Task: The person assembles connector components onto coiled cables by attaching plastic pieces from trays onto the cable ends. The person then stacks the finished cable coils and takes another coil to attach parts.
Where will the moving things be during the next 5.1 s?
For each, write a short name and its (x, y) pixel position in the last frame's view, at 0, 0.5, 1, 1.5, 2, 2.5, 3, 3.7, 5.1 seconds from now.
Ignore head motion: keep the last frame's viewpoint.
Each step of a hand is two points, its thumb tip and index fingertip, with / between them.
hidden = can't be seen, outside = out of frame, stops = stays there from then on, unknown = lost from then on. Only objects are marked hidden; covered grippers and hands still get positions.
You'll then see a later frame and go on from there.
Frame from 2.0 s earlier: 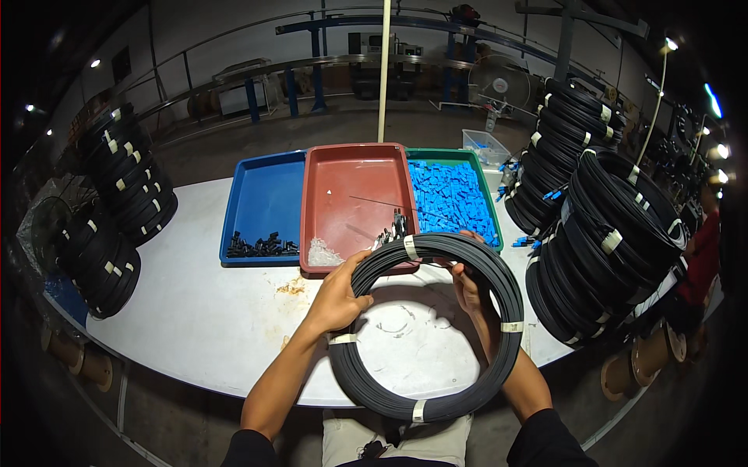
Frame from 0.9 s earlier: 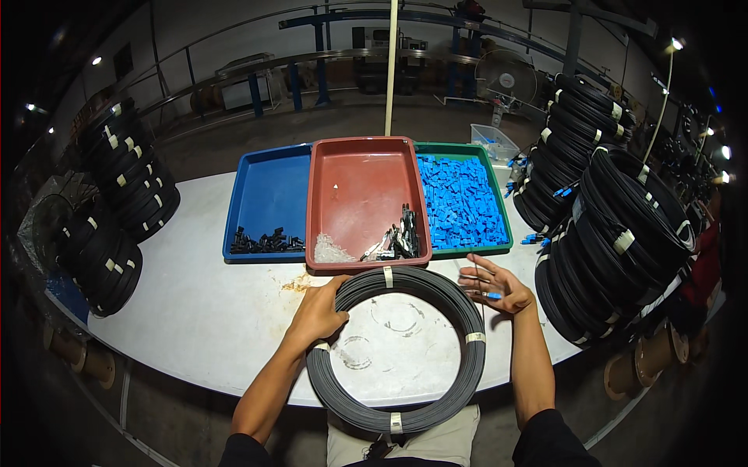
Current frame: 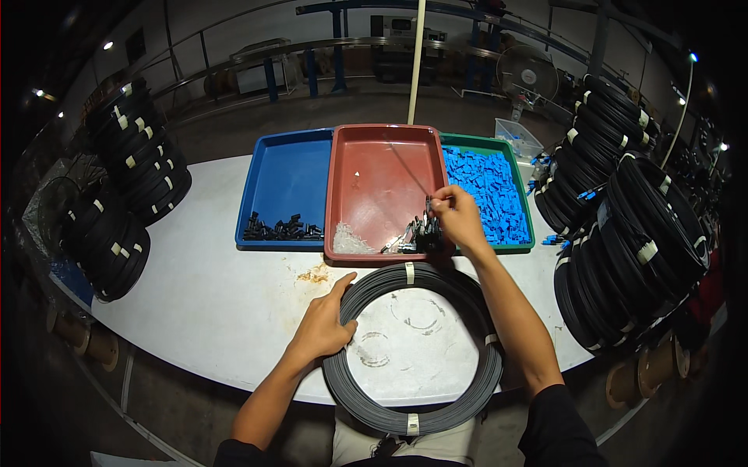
coiled black cable with tape bands: (413, 349) (407, 352) (394, 342) (394, 336) (394, 337) (394, 338) (395, 337) (394, 337) (403, 351)
left hand: (356, 324)/(352, 276) (350, 320)/(363, 276) (348, 299)/(342, 279) (277, 239)/(282, 237) (275, 221)/(279, 214) (281, 225)/(280, 220) (265, 230)/(268, 223) (277, 232)/(275, 224) (360, 230)/(355, 221)
right hand: (433, 200)/(434, 202) (364, 228)/(368, 229) (351, 254)/(354, 250) (354, 262)/(353, 256) (356, 266)/(354, 259) (355, 267)/(354, 261) (355, 268)/(355, 262) (355, 269)/(354, 263) (416, 242)/(416, 238)

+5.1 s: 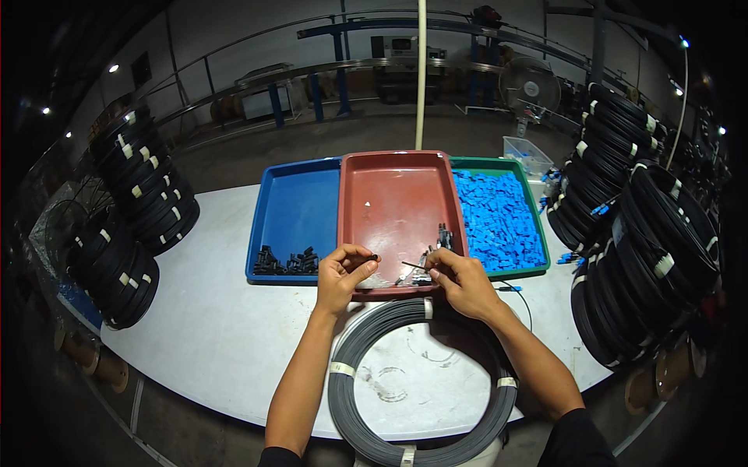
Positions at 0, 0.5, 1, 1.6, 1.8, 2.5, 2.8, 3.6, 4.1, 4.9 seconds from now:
small black connector boot: (372, 258) (409, 281) (417, 294) (418, 299) (422, 303) hidden hidden hidden hidden hidden
left hand: (375, 264)/(370, 254) (410, 288)/(405, 279) (414, 299)/(413, 289) (415, 304)/(415, 293) (418, 310)/(419, 300) (420, 316)/(421, 310) (400, 280)/(400, 273) (429, 276)/(435, 250) (433, 261)/(443, 244) (410, 248)/(411, 244)
right hand: (433, 273)/(432, 270) (449, 280)/(450, 280) (449, 293)/(447, 289) (445, 301)/(446, 296) (444, 304)/(445, 299) (430, 322)/(429, 308) (434, 320)/(430, 308) (434, 321)/(431, 312) stops

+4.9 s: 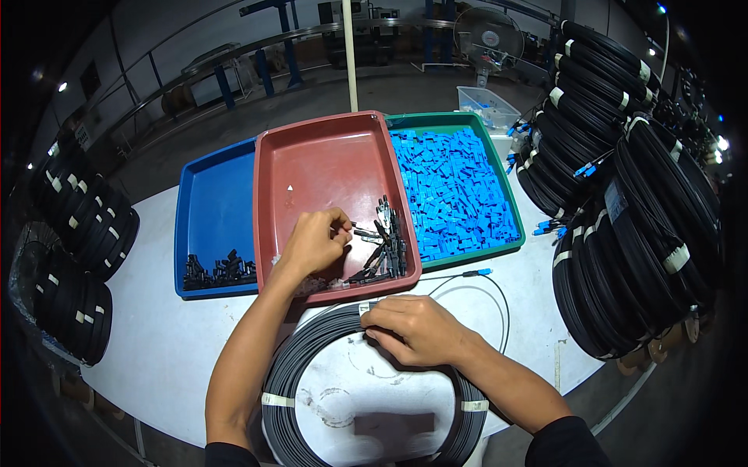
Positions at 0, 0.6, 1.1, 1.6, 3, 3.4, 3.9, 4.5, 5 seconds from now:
left hand: (345, 234)/(346, 229) (358, 236)/(364, 226) (360, 248)/(363, 236) (366, 249)/(370, 240) (351, 309)/(360, 288) (359, 316)/(368, 294) (355, 311)/(365, 290) (352, 310)/(350, 292) (357, 318)/(350, 277)

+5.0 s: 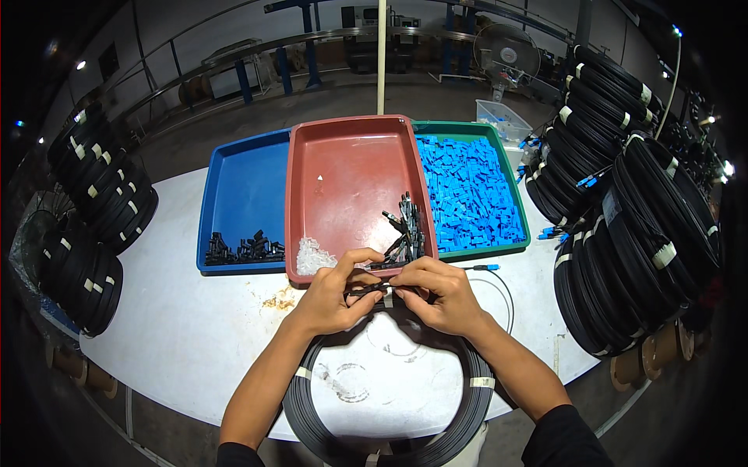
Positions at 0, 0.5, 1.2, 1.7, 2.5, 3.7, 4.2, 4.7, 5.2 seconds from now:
left hand: (379, 297)/(376, 258) (380, 302)/(378, 262) (385, 303)/(381, 264) (381, 298)/(381, 286) (384, 300)/(381, 290) (386, 302)/(383, 287) (384, 297)/(386, 288) (385, 302)/(387, 299) (386, 302)/(389, 292)

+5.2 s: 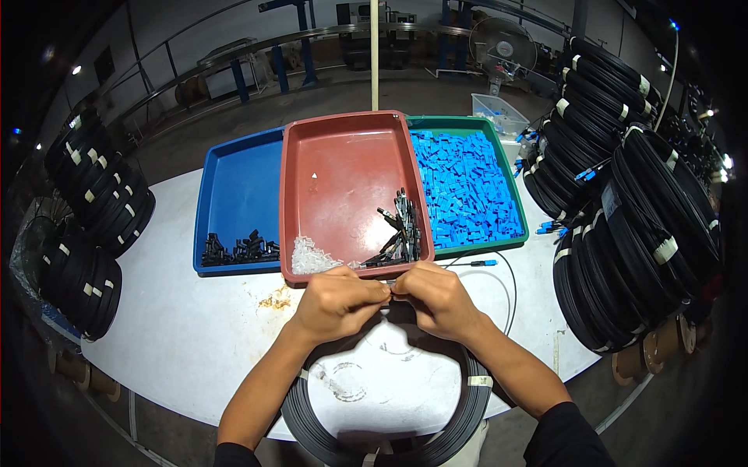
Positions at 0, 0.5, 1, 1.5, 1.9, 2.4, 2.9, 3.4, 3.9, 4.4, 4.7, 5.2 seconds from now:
black and silver connector body: hidden hidden hidden hidden hidden hidden hidden hidden (384, 281) (374, 282) (372, 285) (372, 293)
left hand: (382, 301)/(384, 290) (380, 303)/(387, 295) (383, 302)/(389, 297) (382, 301)/(388, 293) (381, 300)/(383, 291) (380, 303)/(387, 295) (382, 301)/(387, 295) (382, 302)/(388, 295) (371, 289)/(373, 280) (368, 286)/(357, 286) (370, 288)/(348, 296) (369, 294)/(349, 303)
right hand: (402, 298)/(399, 289) (404, 304)/(401, 294) (400, 303)/(406, 294) (402, 304)/(403, 290) (407, 298)/(404, 291) (405, 300)/(405, 292) (404, 300)/(405, 292) (406, 301)/(403, 291) (403, 291)/(396, 277) (407, 301)/(386, 280) (408, 300)/(383, 282) (409, 304)/(381, 291)

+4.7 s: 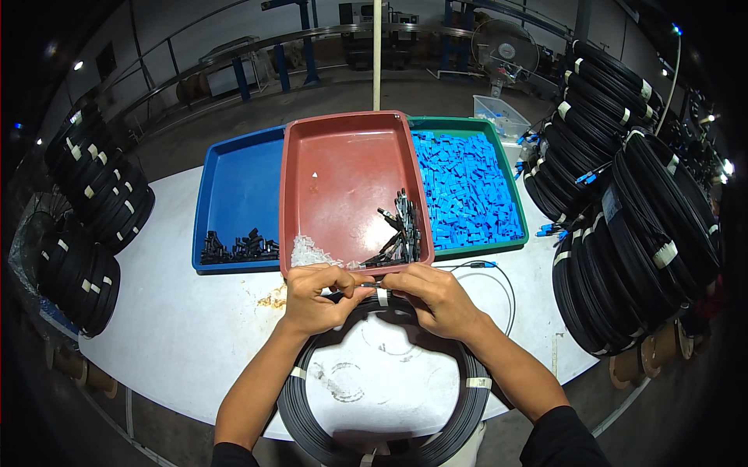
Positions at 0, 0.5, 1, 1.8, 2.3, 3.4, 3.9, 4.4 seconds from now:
black and silver connector body: (373, 285) (372, 293) (377, 285) (379, 300) stops
left hand: (370, 288)/(348, 296) (369, 294)/(349, 303) (366, 286)/(352, 289) (323, 244)/(334, 237) (349, 263)/(354, 256) (354, 264)/(356, 260) (349, 257)/(351, 253) (356, 266)/(361, 261)
right hand: (409, 300)/(384, 282) (409, 304)/(381, 291) (406, 304)/(385, 286) (410, 307)/(386, 294) (412, 310)/(389, 299) stops

